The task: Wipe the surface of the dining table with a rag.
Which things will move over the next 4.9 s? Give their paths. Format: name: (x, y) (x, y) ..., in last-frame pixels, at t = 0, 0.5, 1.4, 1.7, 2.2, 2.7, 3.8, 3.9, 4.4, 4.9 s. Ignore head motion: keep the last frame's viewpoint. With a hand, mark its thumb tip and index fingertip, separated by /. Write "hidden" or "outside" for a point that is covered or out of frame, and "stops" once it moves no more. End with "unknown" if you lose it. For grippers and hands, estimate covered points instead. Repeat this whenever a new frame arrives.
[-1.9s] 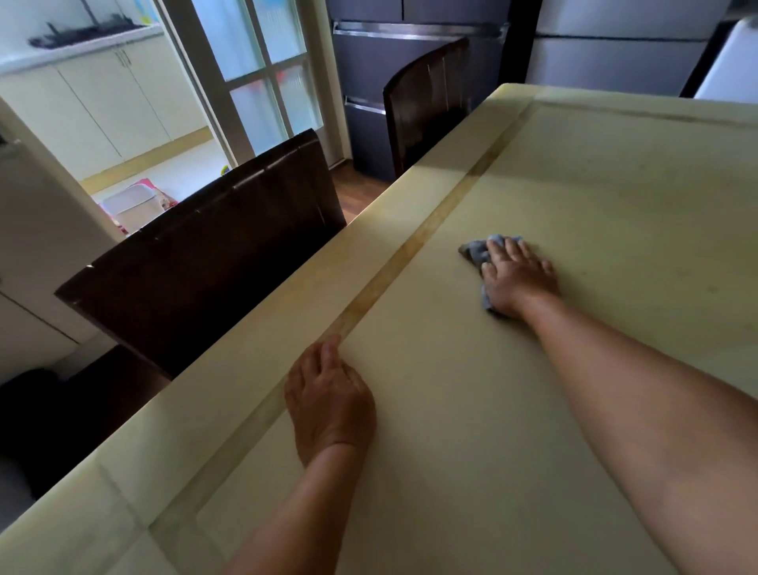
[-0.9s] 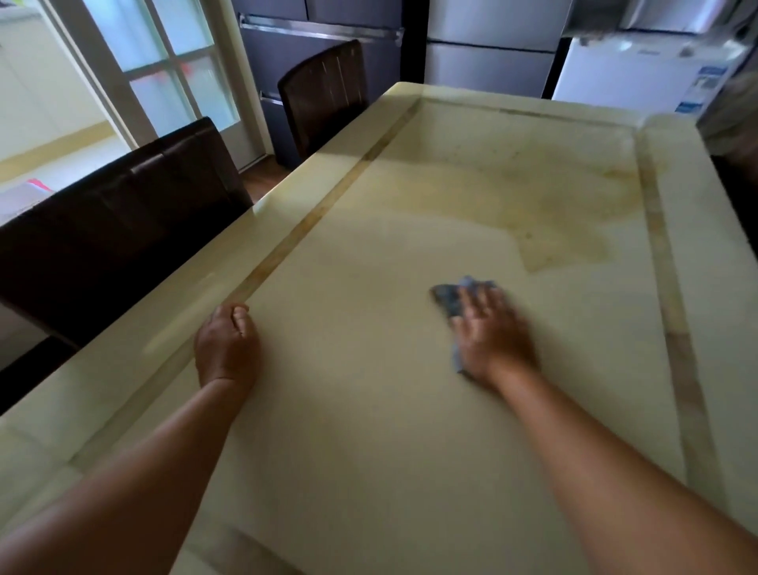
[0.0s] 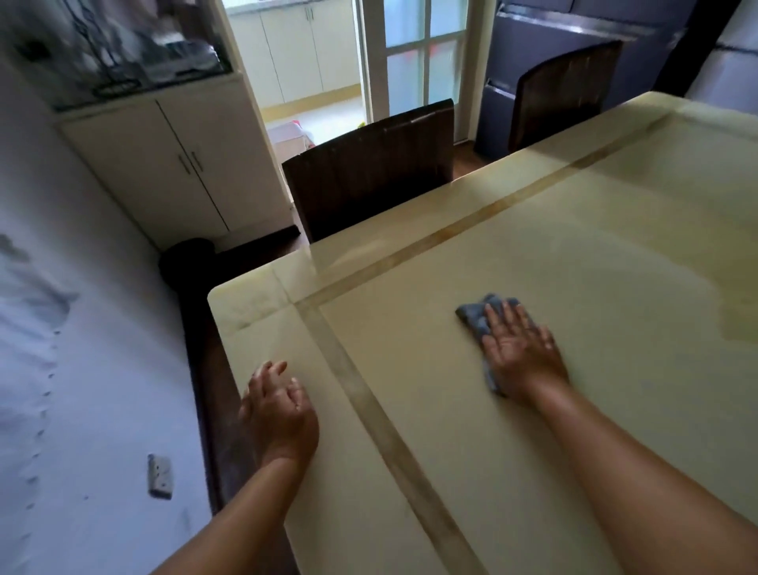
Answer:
blue-gray rag: (495, 332) (315, 325) outside outside outside outside outside outside (736, 258) (691, 298)
left hand: (291, 381)/(285, 364) (292, 373)/(275, 351) outside outside outside outside outside outside outside/(737, 342) (727, 334)/(687, 327)
right hand: (484, 331)/(489, 299) (292, 333)/(291, 302) outside outside outside outside outside outside (736, 266)/(705, 243) (695, 312)/(658, 283)

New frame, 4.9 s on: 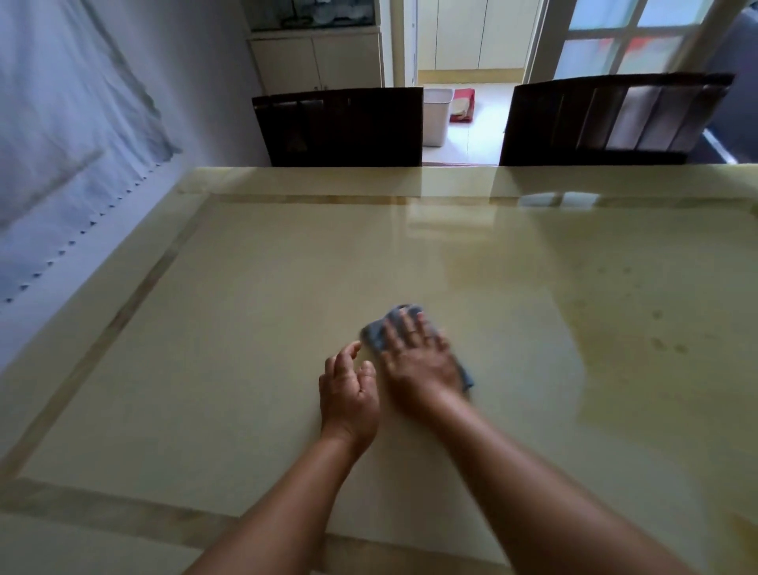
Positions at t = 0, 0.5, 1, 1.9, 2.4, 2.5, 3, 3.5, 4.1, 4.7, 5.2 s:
blue-gray rag: (406, 339) (467, 308) (428, 264) (451, 195) (560, 197) (549, 202) (554, 239) (527, 297) (649, 303) (539, 477) (553, 523)
left hand: (363, 364)/(356, 345) (390, 345)/(389, 333) (403, 266)/(398, 268) (446, 211)/(441, 187) (458, 213)/(454, 208) (462, 212)/(460, 214) (482, 243)/(478, 235) (480, 296)/(479, 279) (479, 325)/(475, 307) (477, 457)/(483, 430) (489, 521)/(486, 491)
right hand: (384, 345)/(390, 309) (449, 316)/(451, 285) (411, 266)/(417, 239) (435, 200)/(436, 182) (551, 193)/(556, 180) (538, 200)/(543, 184) (543, 241)/(543, 218) (504, 306)/(505, 272) (626, 303)/(632, 275) (508, 507)/(509, 443) (521, 545)/(518, 476)

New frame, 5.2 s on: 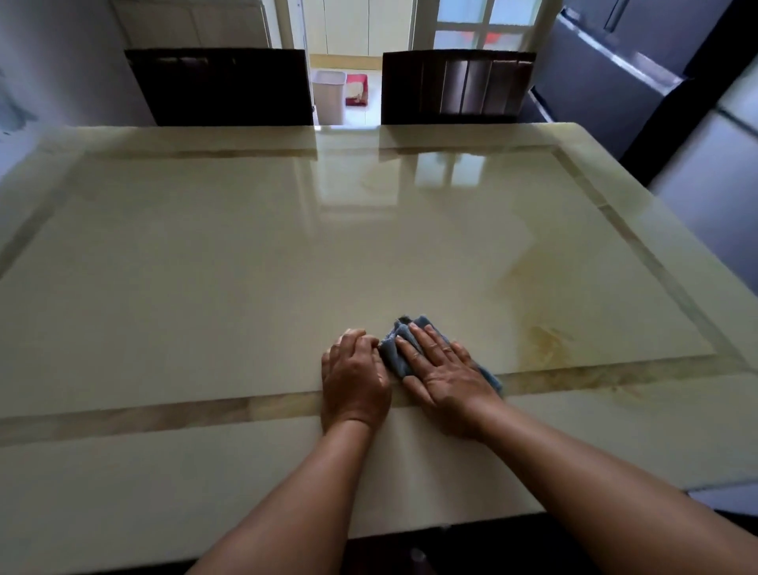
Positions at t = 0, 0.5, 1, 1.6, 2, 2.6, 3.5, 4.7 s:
blue-gray rag: (422, 352) (429, 334) (537, 266) (370, 223) (310, 255) (512, 403) (561, 259) (679, 413)
left hand: (375, 353)/(376, 345) (375, 352)/(373, 348) (376, 354)/(375, 351) (342, 325)/(341, 318) (344, 316)/(336, 317) (462, 388)/(450, 384) (514, 330)/(500, 325) (610, 370)/(599, 361)
right hand: (401, 371)/(397, 329) (420, 350)/(406, 314) (518, 270)/(521, 245) (355, 228)/(350, 209) (300, 266)/(280, 249) (486, 466)/(436, 435) (558, 266)/(540, 244) (680, 451)/(638, 408)

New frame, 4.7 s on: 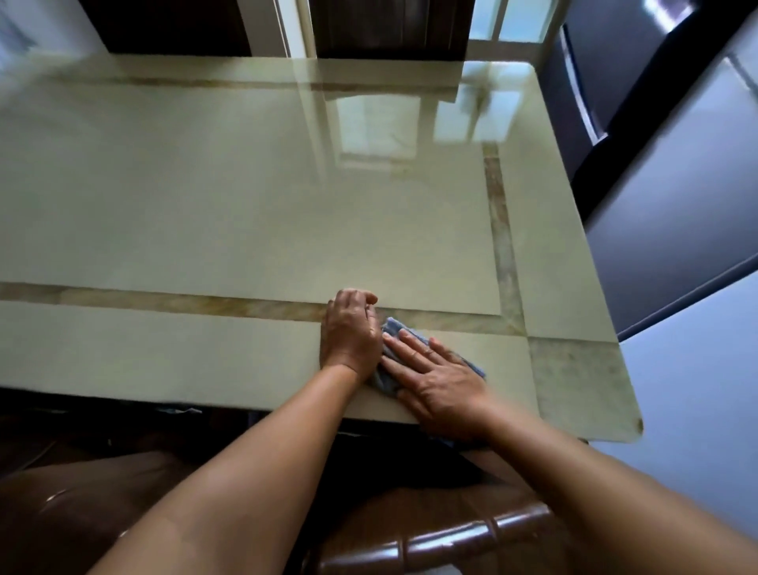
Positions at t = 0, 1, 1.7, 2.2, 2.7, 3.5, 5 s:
blue-gray rag: (410, 356) (532, 220) (442, 207) (479, 125) (396, 158) (377, 104) (425, 187)
left hand: (366, 309)/(371, 302) (438, 230)/(438, 225) (403, 184)/(393, 193) (373, 162)/(365, 169) (373, 151)/(363, 167) (382, 123)/(374, 107) (393, 131)/(392, 133)
right hand: (392, 386)/(373, 345) (520, 228)/(512, 201) (425, 225)/(410, 197) (463, 127)/(466, 109) (386, 167)/(373, 148) (368, 111)/(360, 93) (413, 209)/(392, 188)

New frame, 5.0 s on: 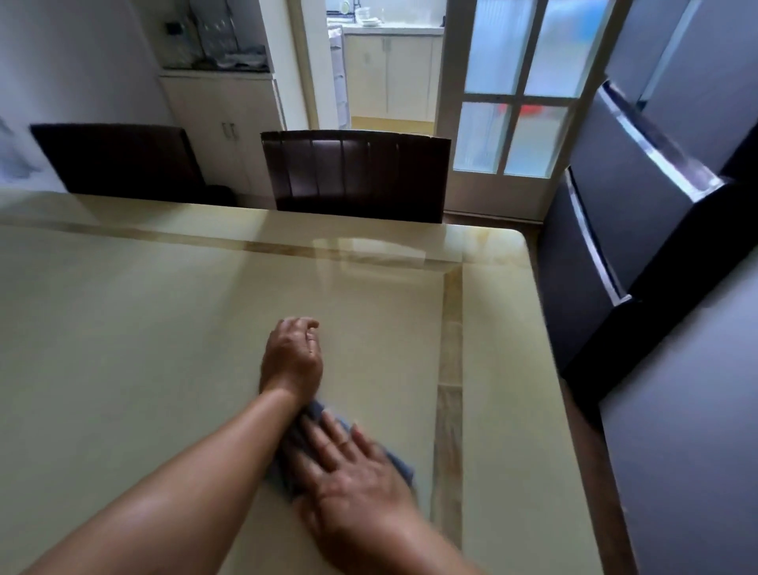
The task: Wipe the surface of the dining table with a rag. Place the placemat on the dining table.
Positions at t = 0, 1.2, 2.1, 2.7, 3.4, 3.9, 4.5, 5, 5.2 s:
blue-gray rag: (329, 445) (149, 562) outside outside hidden hidden hidden hidden hidden
left hand: (308, 332)/(313, 329) (51, 538)/(85, 534) outside outside unknown
right hand: (294, 498)/(274, 445) outside outside outside unknown

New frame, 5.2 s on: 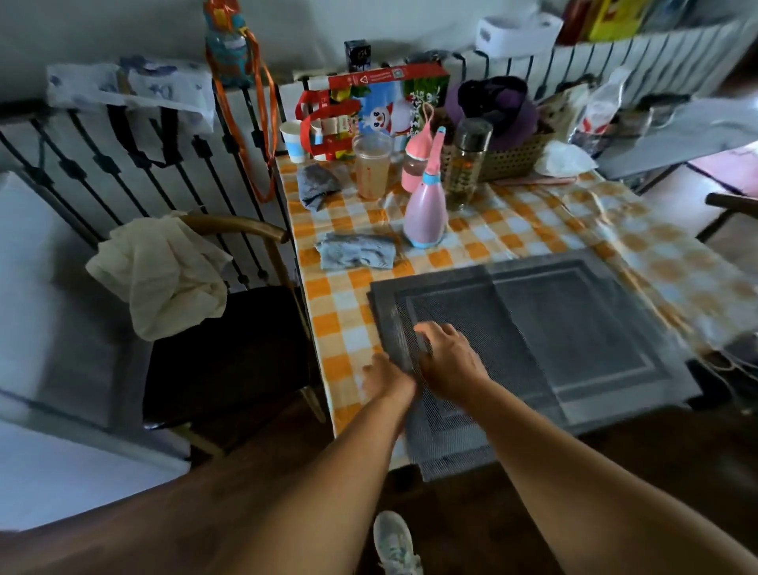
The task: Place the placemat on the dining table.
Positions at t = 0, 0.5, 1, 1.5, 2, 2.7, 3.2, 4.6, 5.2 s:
stack of dark gray placemats: (527, 350) (511, 346) (525, 338) (530, 340) (524, 345) (525, 345) (513, 333) hidden hidden
left hand: (406, 370)/(396, 361) (414, 372)/(409, 379) (468, 313)/(442, 315) (614, 292)/(582, 292) (611, 293)/(570, 286) (610, 294)/(565, 285) (592, 267)/(555, 271) unknown
right hand: (418, 351)/(414, 326) (461, 380)/(440, 356) (491, 343)/(469, 333) (666, 341)/(662, 312) (647, 333)/(654, 315) (632, 317)/(656, 322) (592, 268)/(599, 283) unknown

